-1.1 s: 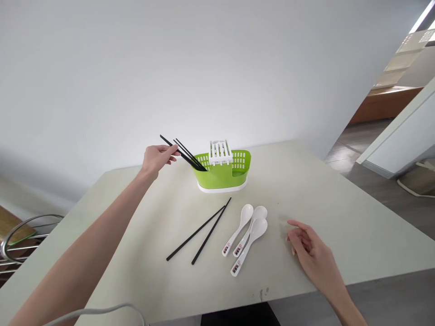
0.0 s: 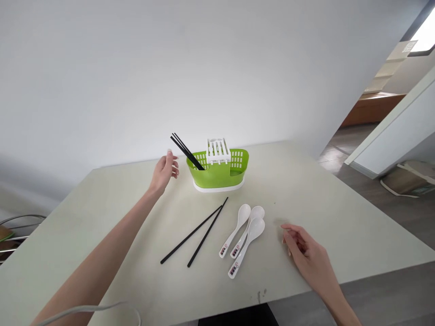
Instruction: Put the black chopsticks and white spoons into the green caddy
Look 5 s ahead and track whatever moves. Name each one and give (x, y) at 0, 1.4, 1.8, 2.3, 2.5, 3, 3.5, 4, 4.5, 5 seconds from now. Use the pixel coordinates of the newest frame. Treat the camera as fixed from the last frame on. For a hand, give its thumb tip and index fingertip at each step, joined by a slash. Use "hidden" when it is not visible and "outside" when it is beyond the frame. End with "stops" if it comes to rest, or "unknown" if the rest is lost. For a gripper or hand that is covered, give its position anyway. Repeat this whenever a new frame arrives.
pair of black chopsticks: (201, 232) (197, 217) (163, 184) (166, 188) (169, 189) (173, 190) (184, 195) (171, 200) (209, 231) (209, 232)
left hand: (175, 151)/(178, 161) (190, 220)/(195, 224) (173, 191)/(172, 193) (175, 196)/(171, 197) (179, 197)/(175, 197) (177, 201)/(176, 196) (185, 206)/(184, 201) (177, 205)/(176, 205) (213, 233)/(212, 236) (203, 217)/(214, 225)
right hand: (285, 234)/(281, 231) (283, 235)/(283, 234) (283, 235)/(282, 234) (284, 235)/(282, 234) (283, 235)/(282, 234) (284, 237)/(283, 235) (284, 236)/(283, 234) (281, 239)/(279, 237) (219, 266)/(209, 261) (234, 267)/(223, 274)

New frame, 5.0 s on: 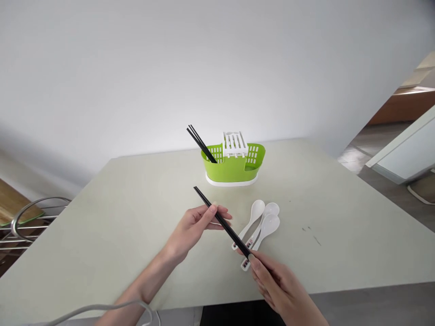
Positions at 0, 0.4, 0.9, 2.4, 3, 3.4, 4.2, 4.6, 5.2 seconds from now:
pair of black chopsticks: (223, 222) (224, 224) (162, 155) (201, 144) (202, 145) hidden hidden hidden hidden
white spoon: (261, 239) (261, 239) (261, 239) (261, 239) (261, 239) (261, 239) (266, 235) (235, 156) (207, 150)
left hand: (220, 206)/(229, 215) (214, 204)/(219, 218) (147, 147)/(156, 154) (204, 143)/(197, 150) (194, 170)/(196, 181) (195, 173)/(195, 183) (198, 181)/(199, 188) stops
right hand: (250, 256)/(236, 263) (261, 252)/(244, 255) (314, 226)/(304, 225) (296, 233)/(290, 233) (293, 233)/(289, 234) (280, 224)/(280, 225) (280, 209)/(282, 216) (258, 139)/(262, 146) (211, 139)/(218, 141)

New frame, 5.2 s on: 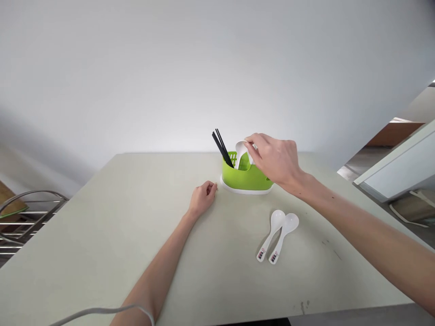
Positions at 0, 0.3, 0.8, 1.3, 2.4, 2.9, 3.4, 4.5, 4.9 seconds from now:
white spoon: (240, 153) (227, 157) (222, 157) (226, 159) stops
white spoon: (271, 235) (271, 235) (271, 235) (271, 235) (270, 232) (262, 233) (249, 182) (241, 161) (233, 163)
right hand: (249, 142)/(250, 145) (230, 151)/(234, 155) (227, 159)/(226, 158) (240, 174)/(233, 164) (280, 210)/(277, 212) (267, 204)/(267, 211) (268, 178)/(264, 181) (251, 159)/(245, 162) (243, 165)/(236, 167)

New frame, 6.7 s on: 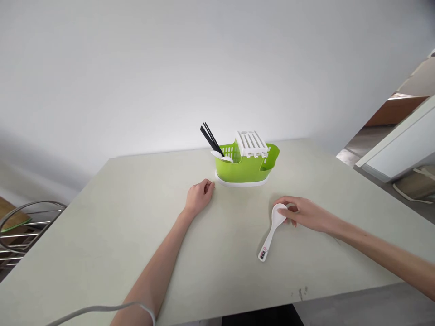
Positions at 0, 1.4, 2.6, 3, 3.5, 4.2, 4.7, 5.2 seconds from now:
white spoon: (273, 230) (238, 142) (231, 162) (263, 151) stops
green utensil caddy: (245, 165) (245, 165) (245, 165) (245, 165) (244, 165) (263, 159) (275, 156) (275, 156)
left hand: (213, 184)/(212, 191) (221, 174)/(231, 157) (201, 182)/(200, 173) (196, 182)/(195, 179) (195, 184)/(197, 181) (187, 188)/(190, 186) (182, 191)/(185, 188) (184, 192)/(186, 191)
right hand: (277, 210)/(276, 211) (257, 132)/(245, 134) (238, 159)/(230, 164) (245, 168)/(238, 148) (250, 169)/(242, 145) (268, 161)/(267, 141) (286, 155)/(282, 139) (272, 180)/(260, 167)

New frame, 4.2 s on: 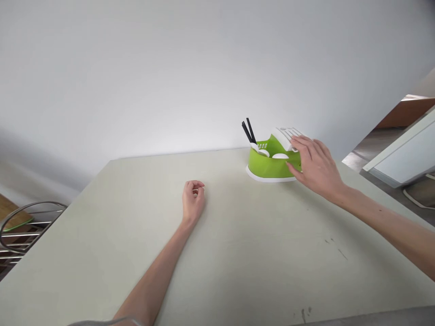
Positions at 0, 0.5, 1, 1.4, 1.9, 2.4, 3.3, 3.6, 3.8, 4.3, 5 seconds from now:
green utensil caddy: (281, 160) (292, 157) stops
left hand: (200, 189)/(204, 187) (194, 192)/(197, 190) (196, 193)/(198, 192) (198, 194)/(197, 198) (197, 193)/(199, 196) (199, 193)/(201, 196) (201, 194)/(204, 197) stops
right hand: (290, 162)/(289, 141) (308, 157)/(303, 139) (297, 183)/(284, 168) (248, 198)/(242, 208) (251, 196)/(246, 201) stops

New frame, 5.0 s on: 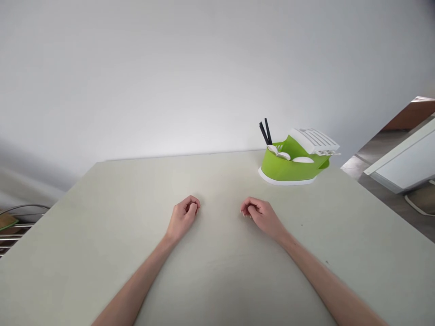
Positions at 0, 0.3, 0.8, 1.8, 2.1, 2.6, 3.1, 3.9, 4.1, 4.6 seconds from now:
right hand: (250, 210)/(244, 213) (250, 209)/(244, 213) (250, 209)/(244, 213) (250, 209)/(243, 213) (250, 209)/(243, 213) (249, 209)/(243, 214) (251, 207)/(245, 210) (297, 184)/(305, 177) (304, 183)/(324, 168) (296, 185)/(314, 167)

